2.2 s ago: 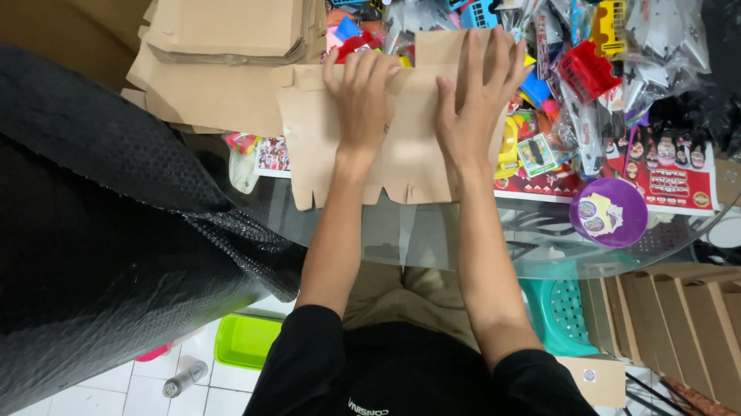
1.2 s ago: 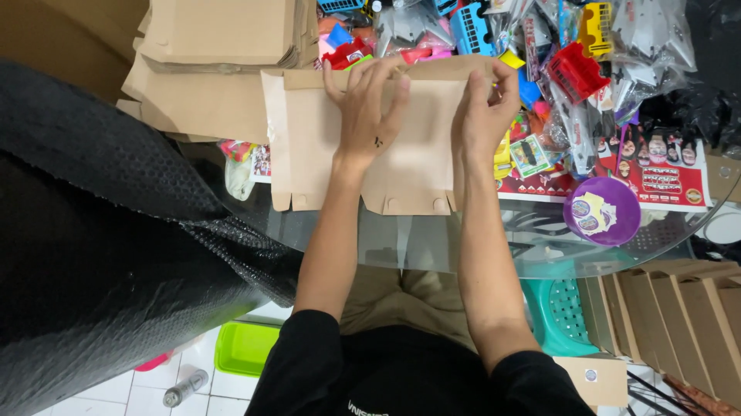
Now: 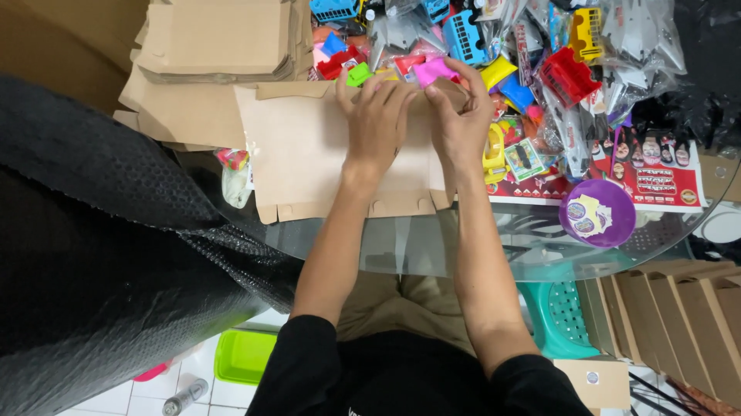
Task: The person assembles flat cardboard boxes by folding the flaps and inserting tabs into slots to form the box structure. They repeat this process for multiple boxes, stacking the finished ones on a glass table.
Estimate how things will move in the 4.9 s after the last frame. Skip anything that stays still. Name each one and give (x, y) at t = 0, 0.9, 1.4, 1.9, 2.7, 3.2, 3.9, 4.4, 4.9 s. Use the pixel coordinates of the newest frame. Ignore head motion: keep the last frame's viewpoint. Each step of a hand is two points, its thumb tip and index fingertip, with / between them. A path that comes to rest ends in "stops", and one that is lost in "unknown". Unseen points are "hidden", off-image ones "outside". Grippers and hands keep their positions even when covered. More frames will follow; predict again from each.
brown cardboard folding box: (353, 148) (340, 153) (328, 161) (333, 162) (410, 64) (395, 55) (397, 126) (405, 144) (398, 149)
left hand: (413, 94)/(415, 88) (397, 100)/(409, 82) (410, 91)/(414, 80) (414, 92)/(416, 88) (346, 79)/(309, 56) (337, 77)/(316, 56) (345, 85)/(325, 54) (361, 77)/(348, 41) (354, 72)/(347, 40)
right hand: (427, 93)/(446, 61) (423, 94)/(420, 79) (426, 93)/(429, 75) (427, 91)/(425, 86) (554, 83)/(539, 81) (537, 75)/(531, 65) (582, 75)/(579, 44) (408, 67)/(408, 31) (414, 65)/(417, 54)

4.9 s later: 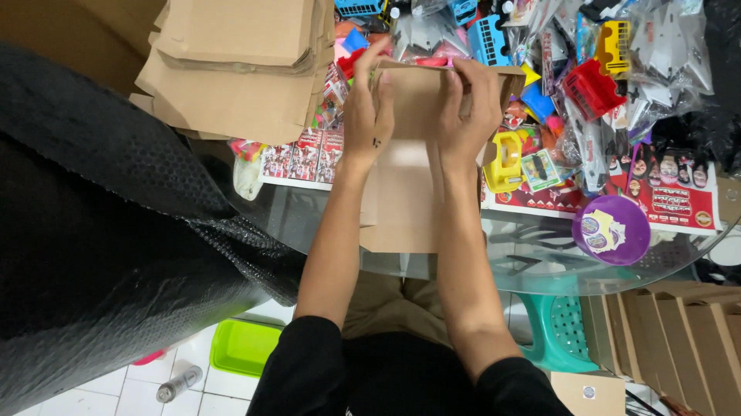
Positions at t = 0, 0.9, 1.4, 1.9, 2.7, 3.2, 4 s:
brown cardboard folding box: (425, 156) (430, 158) (430, 159) (429, 159) (426, 157) (423, 160) (454, 122)
left hand: (387, 75)/(383, 42) (412, 109)/(414, 85) (412, 90)/(412, 80) (414, 90)/(415, 81) (411, 92)/(422, 73) (410, 102)/(406, 108) (397, 89)/(409, 83)
right hand: (450, 72)/(454, 61) (438, 79)/(446, 51) (426, 85)/(426, 78) (427, 87)/(427, 79) (426, 86)/(425, 61) (430, 85)/(435, 75) (406, 93)/(416, 85)

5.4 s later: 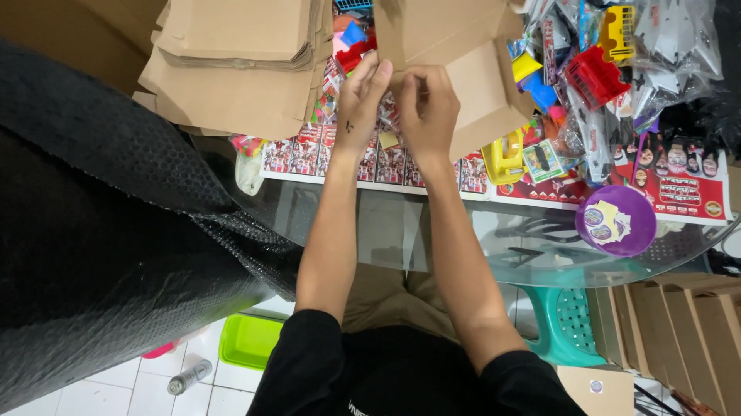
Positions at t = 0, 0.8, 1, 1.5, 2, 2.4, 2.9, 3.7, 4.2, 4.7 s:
brown cardboard folding box: (452, 64) (447, 53) (419, 41) (444, 50) (436, 48) (458, 49) (450, 92) (499, 125) (479, 166) (480, 163)
left hand: (388, 69)/(398, 48) (396, 75)/(399, 78) (370, 67)/(351, 42) (407, 87)/(409, 58) (388, 73)/(396, 62) (399, 75)/(403, 55) (435, 31)/(452, 7) (441, 92)/(442, 79) (436, 90)/(436, 96) (416, 107)/(414, 109)
right hand: (407, 80)/(406, 79) (399, 79)/(404, 68) (388, 89)/(393, 77) (417, 77)/(417, 92) (403, 81)/(406, 84) (415, 84)/(427, 78) (443, 23)/outside (489, 101)/(482, 90) (464, 102)/(466, 96) (433, 111)/(432, 107)

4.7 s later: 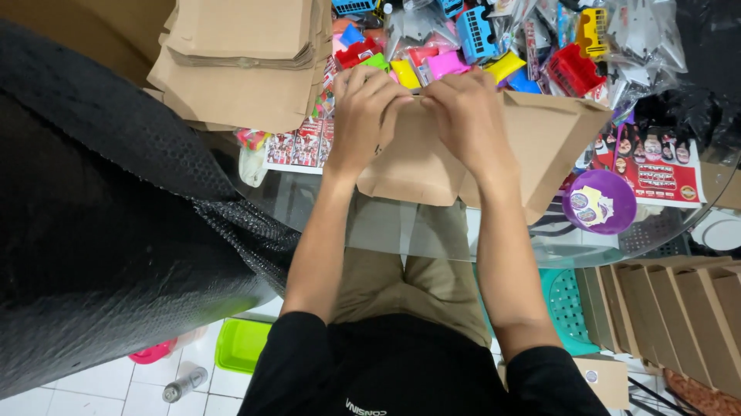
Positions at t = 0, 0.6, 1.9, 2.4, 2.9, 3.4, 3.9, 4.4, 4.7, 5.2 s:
brown cardboard folding box: (472, 150) (479, 148) (443, 103) (393, 105) (392, 144) stops
left hand: (410, 97)/(408, 99) (390, 95)/(388, 82) (402, 44)/(401, 3) (453, 33)/(475, 18) (447, 84)/(450, 61) (459, 94)/(451, 75) (453, 88)/(446, 87) (454, 91)/(453, 86) stops
right hand: (427, 102)/(425, 97) (420, 91)/(422, 87) (471, 36)/(472, 23) (481, 66)/(486, 34) (486, 91)/(479, 89) (485, 94)/(479, 95) (475, 92)/(467, 91) (471, 93)/(467, 88) stops

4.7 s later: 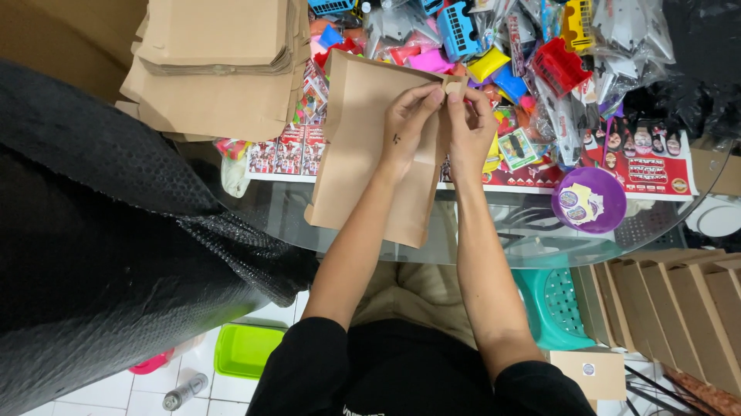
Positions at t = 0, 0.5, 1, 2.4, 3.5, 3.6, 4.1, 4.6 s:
brown cardboard folding box: (380, 150) (381, 149) (382, 149) (376, 151) (397, 149) (410, 144) (433, 156) (442, 157)
left hand: (440, 93)/(440, 86) (444, 92)/(442, 86) (443, 95)/(444, 89) (438, 97)/(436, 88) (458, 128)/(464, 106) (439, 108)/(443, 94) (391, 80)/(387, 62) (402, 92)/(388, 69)
right hand: (452, 94)/(452, 89) (454, 95)/(453, 90) (454, 95)/(452, 92) (456, 100)/(451, 92) (478, 95)/(475, 79) (496, 88)/(491, 73) (499, 58)/(518, 26) (393, 72)/(384, 51)

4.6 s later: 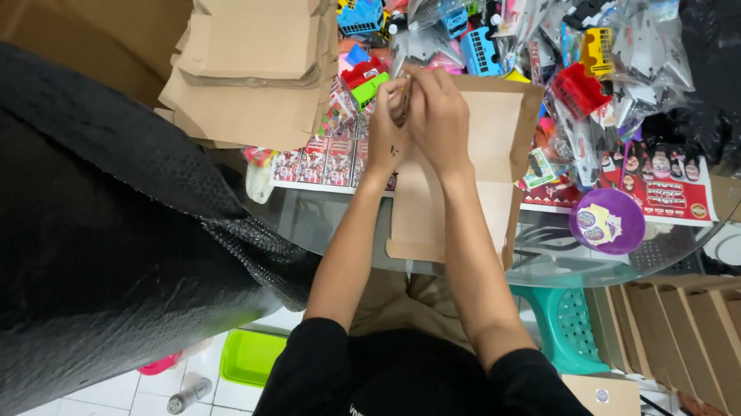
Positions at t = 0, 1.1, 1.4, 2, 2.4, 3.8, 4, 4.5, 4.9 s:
brown cardboard folding box: (457, 171) (462, 171) (464, 174) (455, 149) (456, 163) (458, 164) (458, 164) (451, 163) (453, 168)
left hand: (421, 108)/(408, 87) (408, 95)/(409, 101) (407, 101)/(412, 101) (378, 87)/(378, 78) (413, 95)/(405, 82) (411, 96)/(408, 80) (409, 96)/(410, 90) (411, 99)/(414, 94) (408, 96)/(415, 75)
right hand: (414, 89)/(406, 69) (429, 64)/(428, 54) (436, 55)/(430, 48) (400, 83)/(395, 69) (422, 98)/(437, 74) (429, 96)/(427, 85) (423, 101)/(426, 84) (418, 102)/(421, 86) (412, 101)/(414, 96)

